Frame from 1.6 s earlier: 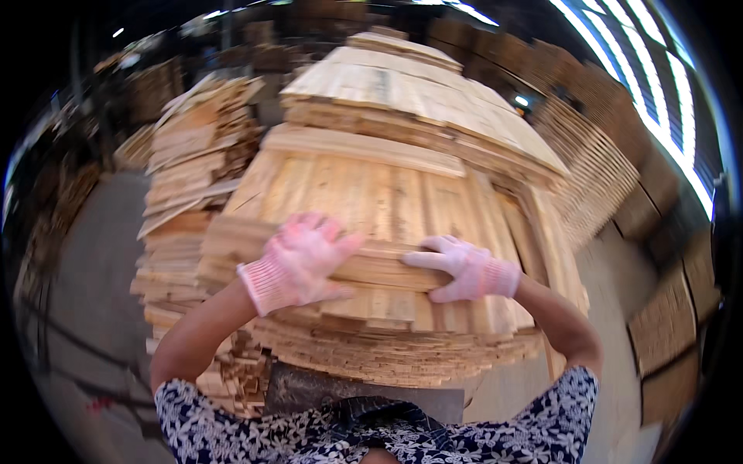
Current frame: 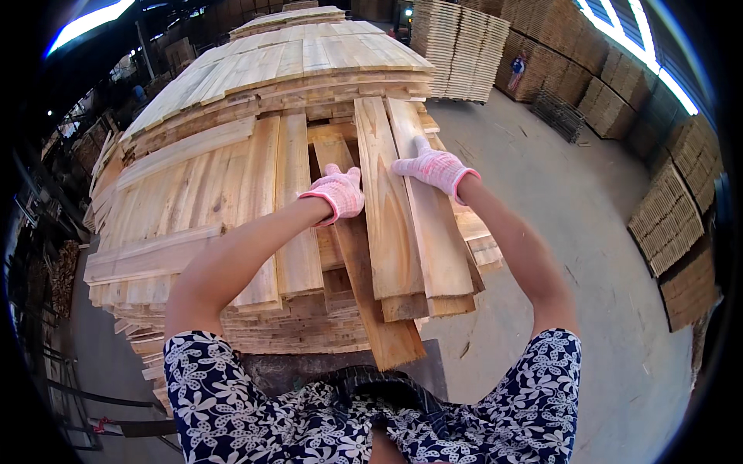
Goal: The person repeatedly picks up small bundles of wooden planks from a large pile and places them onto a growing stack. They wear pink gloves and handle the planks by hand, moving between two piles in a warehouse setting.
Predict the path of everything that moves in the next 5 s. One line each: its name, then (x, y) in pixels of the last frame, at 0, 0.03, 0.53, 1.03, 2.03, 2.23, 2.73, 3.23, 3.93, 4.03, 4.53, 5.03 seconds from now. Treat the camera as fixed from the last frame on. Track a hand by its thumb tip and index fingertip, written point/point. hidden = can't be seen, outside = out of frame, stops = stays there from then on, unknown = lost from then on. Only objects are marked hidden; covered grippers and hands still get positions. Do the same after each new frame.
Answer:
orange-brown wooden plank: (360, 249) (362, 247) (322, 210) (302, 218) (306, 211) (306, 211) (306, 211) (306, 211) (306, 211) (306, 211) hidden hidden
wooden plank with wavy grain: (388, 197) (390, 195) (389, 196) (389, 196) (387, 208) (389, 208) (359, 207) (334, 200) (271, 198) (271, 198) hidden hidden
tan wooden plank: (404, 306) (405, 305) (418, 207) (418, 207) (418, 207) (414, 205) (402, 201) (372, 192) (296, 189) (296, 189) hidden hidden
pale wooden planks: (432, 203) (434, 201) (447, 197) (471, 185) (451, 192) (423, 199) (450, 186) (411, 178) (312, 187) (312, 187) hidden hidden
left hand: (344, 208)/(355, 187) (339, 211)/(354, 188) (318, 144)/(315, 118) (317, 186)/(310, 157) (351, 179)/(354, 175) (371, 165)/(363, 148) (417, 362)/(444, 340) (434, 291)/(434, 259) (373, 305)/(370, 276) (343, 355)/(338, 331) (203, 356)/(202, 345) (187, 353)/(192, 350)
right hand: (399, 168)/(427, 142) (397, 167)/(425, 140) (417, 169)/(434, 143) (442, 165)/(454, 135) (421, 172)/(438, 138) (394, 178)/(411, 143) (421, 155)/(428, 146) (387, 144)/(404, 134) (329, 107)/(340, 89) (239, 118)/(240, 99) (78, 265)/(77, 257) (135, 288)/(138, 283)

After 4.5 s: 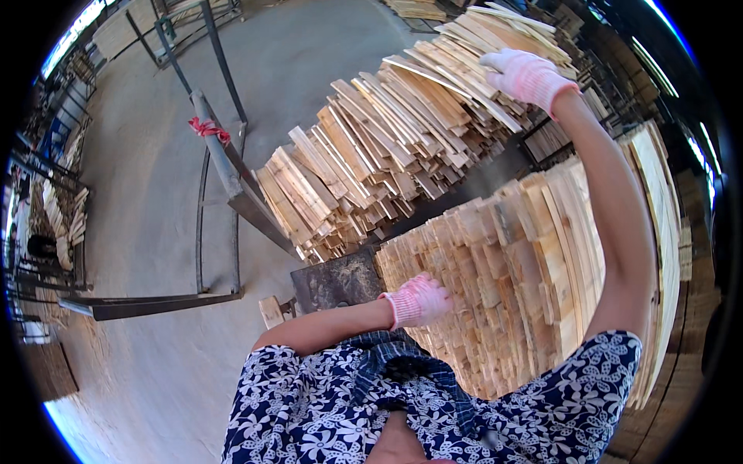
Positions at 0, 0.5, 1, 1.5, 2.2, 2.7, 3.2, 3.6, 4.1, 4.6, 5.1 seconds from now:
large bundle of pale planks: (389, 125) (389, 125) (389, 125) (402, 122) (392, 137) (380, 140) (368, 159) (346, 192) (339, 176) (382, 90) (514, 217)
left hand: (435, 314)/(443, 303) (401, 253)/(399, 248) (392, 158)/(380, 162) (405, 125)/(376, 137) (382, 129)/(359, 145) (380, 139)/(352, 143) (363, 179)/(336, 170) (341, 201)/(325, 190) (321, 174)/(317, 166) (348, 76)/(353, 62) (567, 299)/(566, 201)
right hand: (490, 74)/(489, 60) (422, 123)/(427, 123) (471, 155)/(480, 154) (447, 155)/(452, 162) (409, 149)/(416, 155) (396, 152)/(402, 162) (386, 173)/(379, 187) (360, 202)/(348, 207) (349, 189)/(345, 186) (393, 112)/(409, 98) (561, 323)/(593, 259)

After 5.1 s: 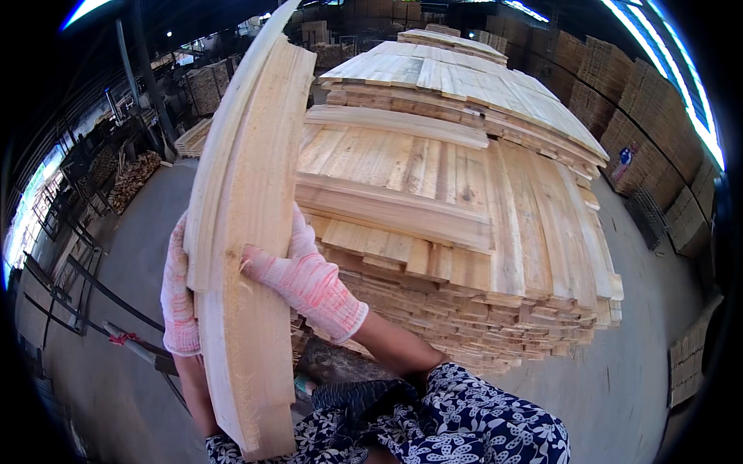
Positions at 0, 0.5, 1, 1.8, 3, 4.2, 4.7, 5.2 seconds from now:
large bundle of pale planks: (246, 232) (395, 226) (419, 207) (362, 209) (339, 205) (411, 183) (375, 191) (362, 201)
single pale wooden plank: hidden hidden hidden (569, 252) (602, 245) hidden hidden hidden
pair of narrow wooden planks: hidden hidden hidden hidden hidden (433, 150) (588, 236) (620, 226)
left hand: (170, 253)/(189, 211) (327, 215)/(351, 173) (418, 139)/(367, 109) (418, 155)/(373, 121) (378, 126)/(363, 139) (400, 150)/(360, 141) (401, 151)/(382, 146) (400, 129)/(396, 126)
right hand: (237, 256)/(280, 192) (434, 140)/(426, 147) (419, 141)/(435, 140) (548, 228)/(556, 190) (585, 207)/(592, 194) (385, 108)/(397, 105) (546, 206)/(550, 178) (582, 173)/(575, 182)

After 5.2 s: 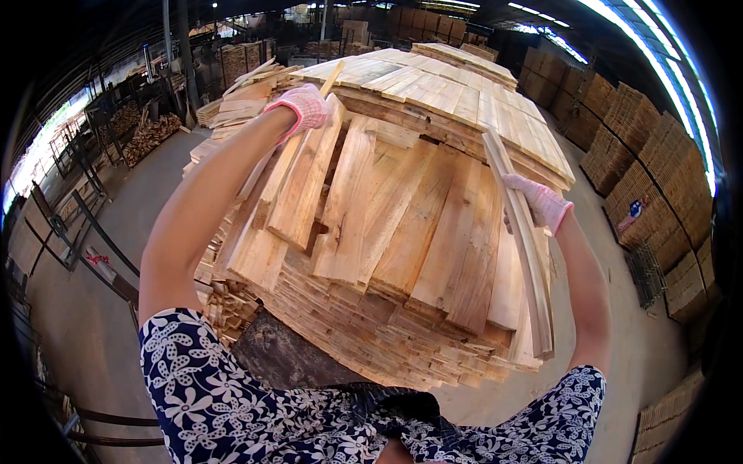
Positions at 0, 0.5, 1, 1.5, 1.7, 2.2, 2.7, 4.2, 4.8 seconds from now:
large bundle of pale planks: (290, 186) (293, 168) (270, 163) (270, 163) (270, 163) (273, 183) (281, 171) (255, 191) (255, 191)
pair of narrow wooden planks: (525, 238) (559, 288) (548, 280) (540, 291) (540, 291) (540, 291) hidden (545, 277) (543, 270)
pair of light wooden planks: (346, 203) (346, 203) (334, 195) (461, 224) (484, 210) (484, 202) (493, 183) (482, 184) (482, 184)
small bunch of wide planks: hidden hidden hidden hidden hidden (306, 188) (318, 198) (408, 312) (400, 296)
left hand: (303, 121)/(303, 120) (330, 158)/(334, 132) (350, 196)/(339, 156) (479, 185)/(449, 171) (408, 161)/(386, 159) (325, 166)/(314, 147) (353, 168)/(326, 143) (442, 345)/(473, 348) (429, 323)/(457, 332)
right hand: (505, 180)/(505, 192) (545, 247)/(553, 243) (533, 238)/(544, 228) (454, 147)/(446, 154) (461, 182)/(461, 168) (482, 221)/(475, 185) (472, 193)/(465, 166) (545, 250)/(549, 238) (550, 255)/(552, 243)

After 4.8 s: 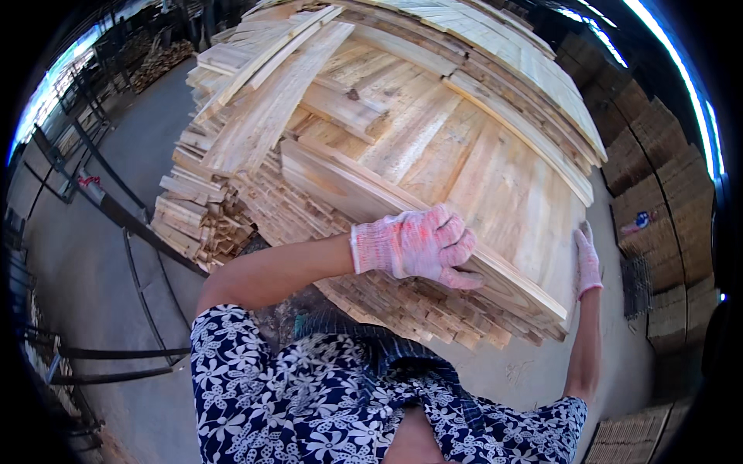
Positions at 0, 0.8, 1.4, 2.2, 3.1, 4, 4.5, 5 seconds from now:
large bundle of pale planks: (273, 87) (273, 87) (273, 87) (273, 87) (283, 60) (235, 51) (263, 42) (276, 49)
pair of narrow wooden planks: (570, 246) (565, 257) (586, 252) hidden hidden hidden hidden hidden
small bunch of wide planks: (424, 232) (406, 308) (425, 287) (501, 208) (471, 175) stops
wide wooden plank: (282, 99) (282, 99) (282, 99) (282, 99) (308, 101) (321, 79) (330, 82) (311, 63)
left hand: (453, 268)/(486, 285) (450, 342)/(477, 339) (471, 338)/(490, 343) (527, 271)/(550, 248) (316, 50)/(325, 45) (274, 49)/(282, 31) (301, 40)/(311, 29) (302, 36)/(310, 37)
right hand: (578, 234)/(581, 222) (575, 225)/(583, 218) (592, 240)/(599, 230) (605, 291)/(601, 270) (380, 50)/(395, 53) (359, 34)/(383, 37) (367, 37)/(392, 39) (346, 25)/(372, 26)

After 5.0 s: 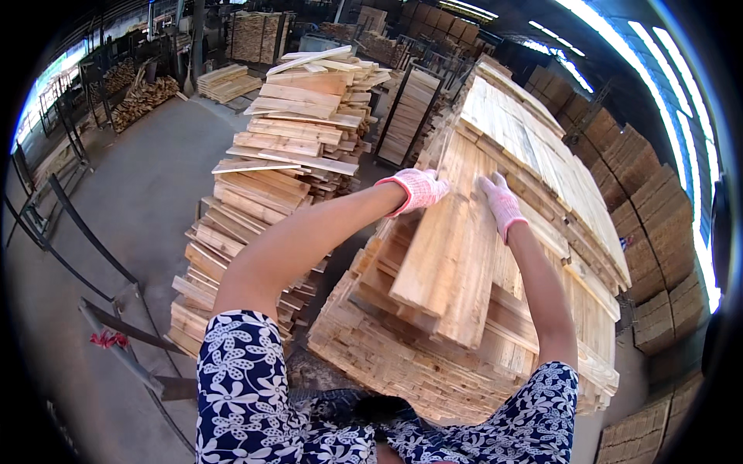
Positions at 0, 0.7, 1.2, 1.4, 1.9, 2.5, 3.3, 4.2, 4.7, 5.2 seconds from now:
large bundle of pale planks: (432, 220) (425, 219) (400, 206) (400, 206) hidden hidden hidden hidden hidden hidden
wide wooden plank: (474, 249) (459, 228) hidden hidden hidden hidden hidden hidden hidden hidden
bundle of mixed wooden planks: hidden hidden (228, 238) (228, 238) (228, 238) (232, 230) (232, 234) (218, 250) (224, 261) (225, 262)
left hand: (447, 194)/(436, 180) (450, 205)/(425, 179) (404, 176)/(397, 168) (323, 233)/(320, 225) (263, 300)/(265, 304) (248, 247)/(238, 263) (257, 248)/(235, 263) (233, 277)/(235, 280) (245, 293)/(240, 301) (249, 284)/(236, 291)
right hand: (481, 178)/(493, 173) (461, 152)/(491, 156) (453, 143)/(461, 155) (464, 135)/(458, 133) (295, 256)/(294, 252) (291, 240)/(311, 241) (285, 242)/(292, 240) (248, 257)/(257, 256) (263, 268)/(271, 263) (271, 271)/(278, 282)

